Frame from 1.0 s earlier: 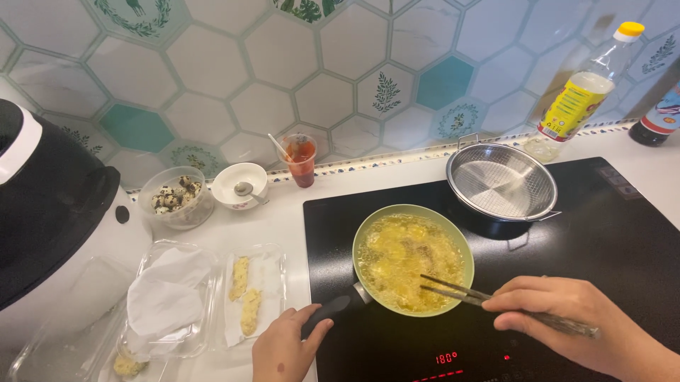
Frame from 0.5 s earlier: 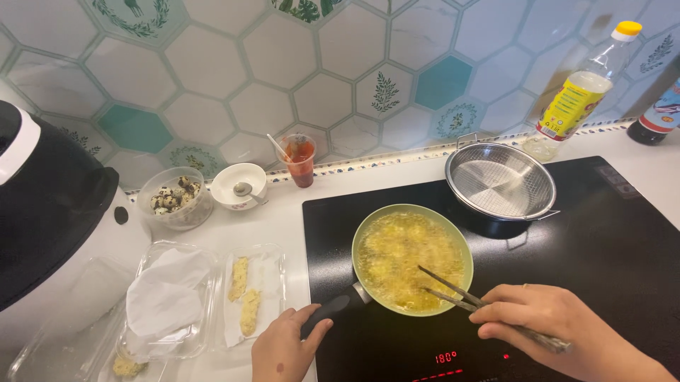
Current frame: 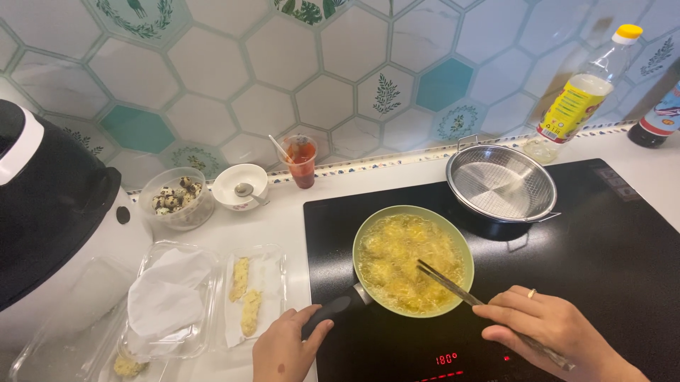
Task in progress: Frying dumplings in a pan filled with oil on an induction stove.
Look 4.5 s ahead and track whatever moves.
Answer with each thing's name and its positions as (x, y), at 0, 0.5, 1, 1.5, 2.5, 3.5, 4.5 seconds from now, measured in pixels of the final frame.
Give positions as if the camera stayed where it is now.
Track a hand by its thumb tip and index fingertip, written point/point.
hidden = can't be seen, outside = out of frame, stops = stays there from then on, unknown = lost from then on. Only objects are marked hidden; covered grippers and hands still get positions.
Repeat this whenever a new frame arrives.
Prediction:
pair of dark chopsticks: (493, 314) (492, 317) (505, 308) (531, 302) (489, 314) (565, 279) (436, 246)
long battered dumpling: (444, 258) (444, 258) (442, 254) (444, 258) (442, 262) (441, 279) (441, 279)
right hand: (485, 335)/(478, 310) (478, 326)/(471, 315) (506, 310)/(495, 299) (549, 287)/(527, 293) (474, 335)/(469, 316) (570, 264)/(552, 271) (448, 240)/(437, 239)

